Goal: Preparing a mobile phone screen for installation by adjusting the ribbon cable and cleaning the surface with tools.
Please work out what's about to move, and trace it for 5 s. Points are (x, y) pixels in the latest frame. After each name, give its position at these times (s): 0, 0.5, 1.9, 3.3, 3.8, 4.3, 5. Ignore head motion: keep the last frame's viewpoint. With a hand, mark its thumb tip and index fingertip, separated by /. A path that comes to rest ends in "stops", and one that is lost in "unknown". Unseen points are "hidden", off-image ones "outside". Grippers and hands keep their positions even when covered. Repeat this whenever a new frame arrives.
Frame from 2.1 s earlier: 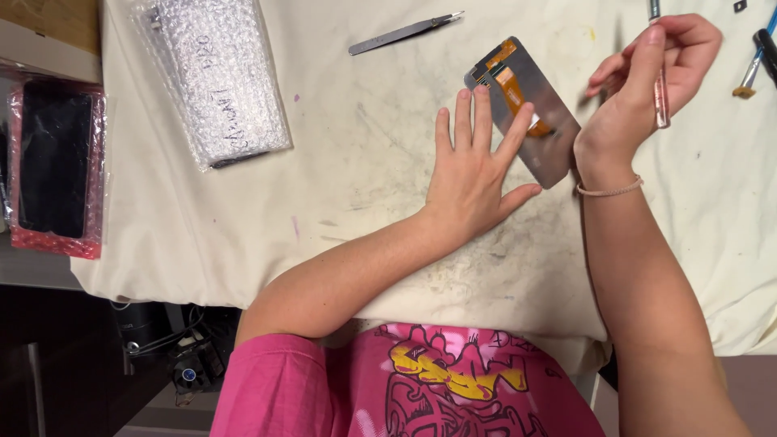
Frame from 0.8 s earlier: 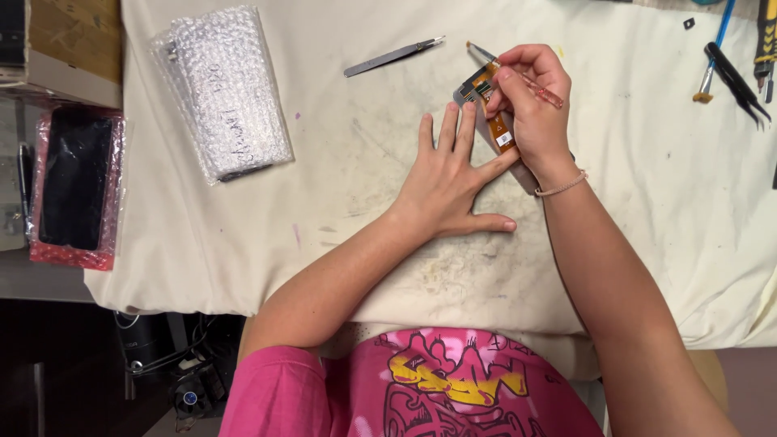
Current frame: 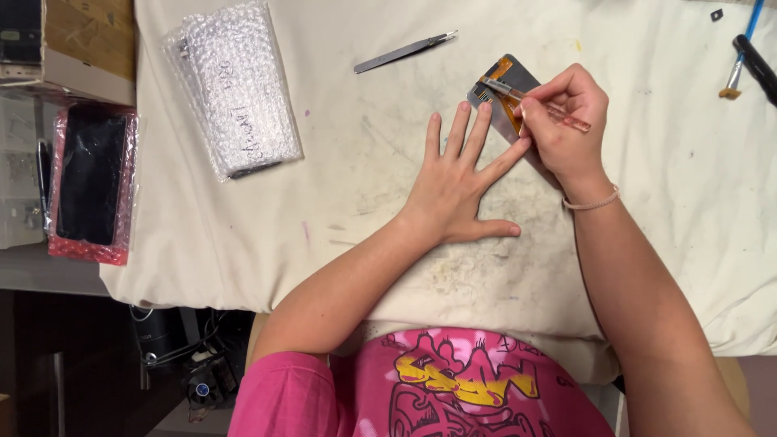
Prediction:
small brush with clear pink handle: (535, 104) (535, 105) (552, 88) (532, 109) (532, 111) (547, 100) (555, 89)
left hand: (522, 234)/(529, 139) (521, 196)/(493, 106) (512, 182)/(484, 100) stops
right hand: (529, 96)/(539, 101) (529, 97)/(539, 104) (544, 83)/(555, 87) (522, 103)/(532, 102) (525, 104)/(539, 110) (538, 94)/(549, 99) (550, 84)/(558, 87)

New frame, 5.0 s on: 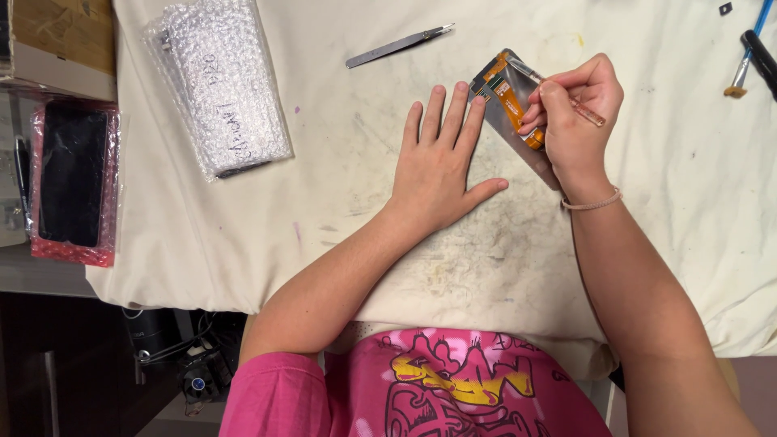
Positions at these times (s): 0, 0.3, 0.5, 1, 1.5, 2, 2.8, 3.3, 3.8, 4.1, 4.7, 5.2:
small brush with clear pink handle: (554, 90) (558, 89) (556, 92) (553, 97) (540, 104) (534, 111) (537, 114) (542, 115) (544, 114) (549, 117) (545, 114) (583, 75)
right hand: (548, 84)/(557, 88) (550, 84)/(559, 89) (550, 86)/(559, 91) (546, 91)/(555, 96) (534, 99)/(544, 105) (528, 107)/(540, 111) (531, 109)/(544, 113) (537, 111)/(549, 115) (545, 116)/(549, 115) (544, 114)/(550, 116) (544, 112)/(546, 108) (574, 72)/(573, 66)

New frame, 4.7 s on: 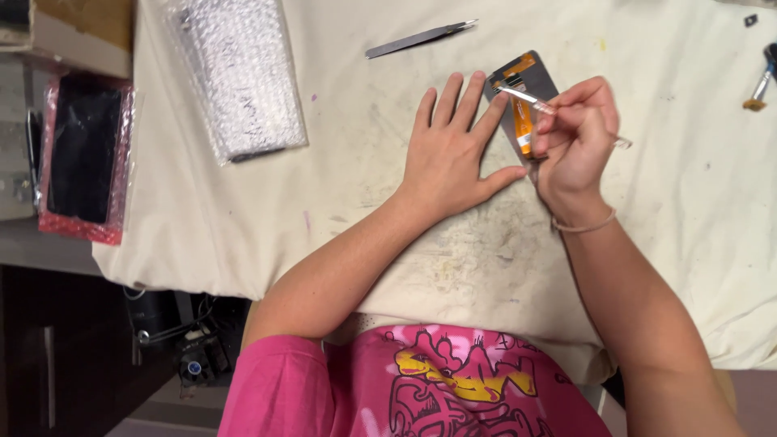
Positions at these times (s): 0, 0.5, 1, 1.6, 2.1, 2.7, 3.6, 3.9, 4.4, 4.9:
phone screen with orange ribbon cable: (537, 119) (535, 124) (531, 120) (514, 112) (513, 111) stops
small brush with clear pink handle: (563, 114) (603, 76) (581, 84) (579, 70) (578, 76) (583, 73) (588, 81) (585, 85) (573, 98) (565, 109)
left hand: (526, 171)/(502, 95) (515, 171)/(500, 89) (534, 179)/(500, 84) (481, 160)/(503, 75) (498, 153)/(510, 83) (496, 155)/(508, 89) (496, 156)/(505, 86) (496, 155)/(506, 85) (492, 153)/(508, 81) (486, 156)/(505, 81)
right hand: (563, 112)/(565, 108) (594, 73)/(594, 67) (572, 80)/(570, 78) (572, 68)/(566, 64) (568, 73)/(564, 69) (576, 74)/(571, 69) (581, 83)/(580, 80) (577, 84)/(576, 83) (564, 92)/(564, 95) (552, 107)/(550, 101)

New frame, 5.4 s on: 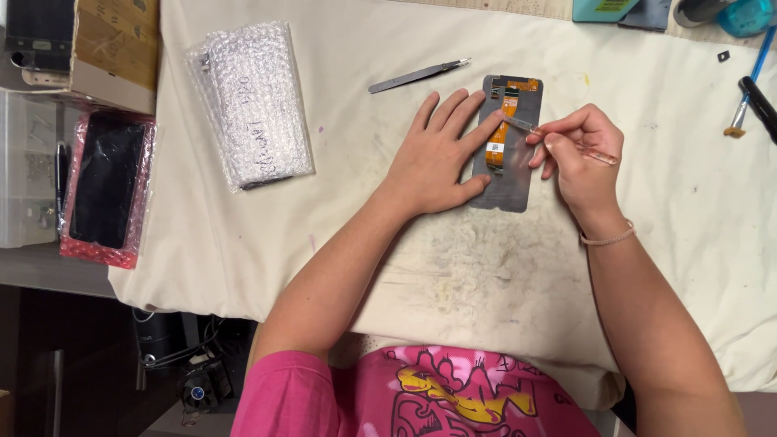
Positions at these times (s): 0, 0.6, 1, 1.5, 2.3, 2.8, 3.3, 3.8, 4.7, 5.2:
small brush with clear pink handle: (560, 140) (565, 140) (568, 140) (572, 140) (565, 145) (562, 149) (556, 149) (555, 154) (554, 164) (554, 167)
left hand: (486, 182)/(502, 114) (499, 175)/(502, 115) (501, 169)/(501, 115) (496, 171)/(502, 115) stops
right hand: (548, 137)/(547, 134) (555, 135)/(556, 133) (560, 134)/(560, 132) (565, 138)/(562, 137) (558, 140)/(557, 140) (551, 144)/(550, 143) (546, 146)/(544, 144) (545, 151)/(541, 149) (542, 160)/(537, 162) (541, 165)/(537, 166)

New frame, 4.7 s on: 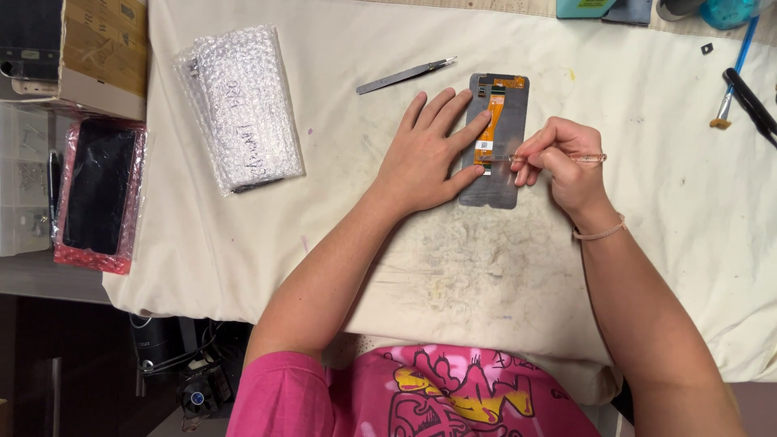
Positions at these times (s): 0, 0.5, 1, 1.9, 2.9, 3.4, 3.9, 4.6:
phone screen with orange ribbon cable: (493, 141) (494, 141) (495, 141) (495, 141) (494, 141) (494, 141) (497, 147) (528, 202)
small brush with clear pink handle: (543, 159) (543, 162) (542, 165) (547, 148) (552, 153) (548, 158) (565, 142) (561, 113)
left hand: (481, 170)/(490, 114) (484, 169)/(491, 114) (477, 156)/(491, 113) (475, 161)/(493, 124) (473, 164)/(489, 137) (474, 164)/(488, 138) (486, 169)/(499, 134) (498, 206)/(515, 169)
right hand: (531, 156)/(526, 158) (530, 161)/(526, 162) (529, 164)/(526, 167) (541, 148)/(537, 149) (544, 151)/(540, 153) (539, 157)/(535, 159) (558, 139)/(557, 137) (569, 102)/(556, 98)

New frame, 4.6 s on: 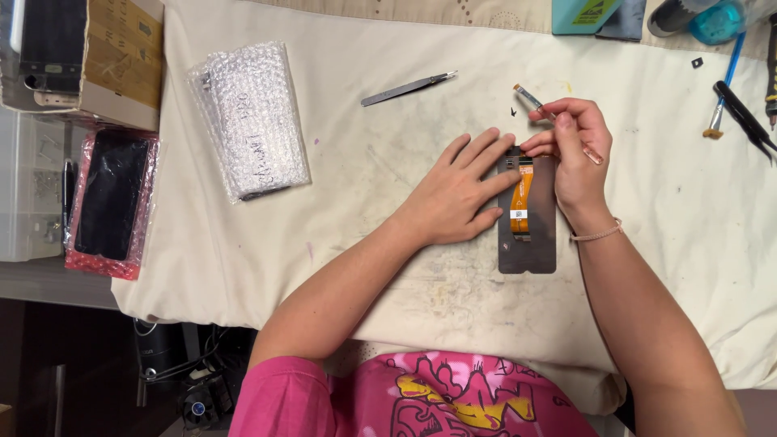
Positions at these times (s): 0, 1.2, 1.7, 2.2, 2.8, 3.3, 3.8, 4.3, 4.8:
phone screen with orange ribbon cable: (527, 210) (527, 212) (517, 214) (514, 214) (518, 214) (508, 200) stops
small brush with clear pink handle: (557, 124) (574, 120) (573, 120) (575, 134) (542, 149) (534, 146) (532, 143) (539, 147) (540, 146)
left hand: (498, 213)/(514, 178) (495, 198)/(518, 160) (479, 166)/(481, 165) (471, 147)/(470, 150) (508, 206)/(479, 150) (507, 195)/(491, 131) (508, 194)/(480, 130) (508, 195)/(483, 137) (508, 195)/(484, 137)
right hand: (565, 114)/(552, 109) (569, 115)/(572, 103) (563, 118)/(568, 104) (560, 119)/(566, 113) (520, 136)/(513, 131) (527, 144)/(531, 138) (526, 138)/(521, 134) (531, 137)/(525, 135) (532, 143)/(525, 139)

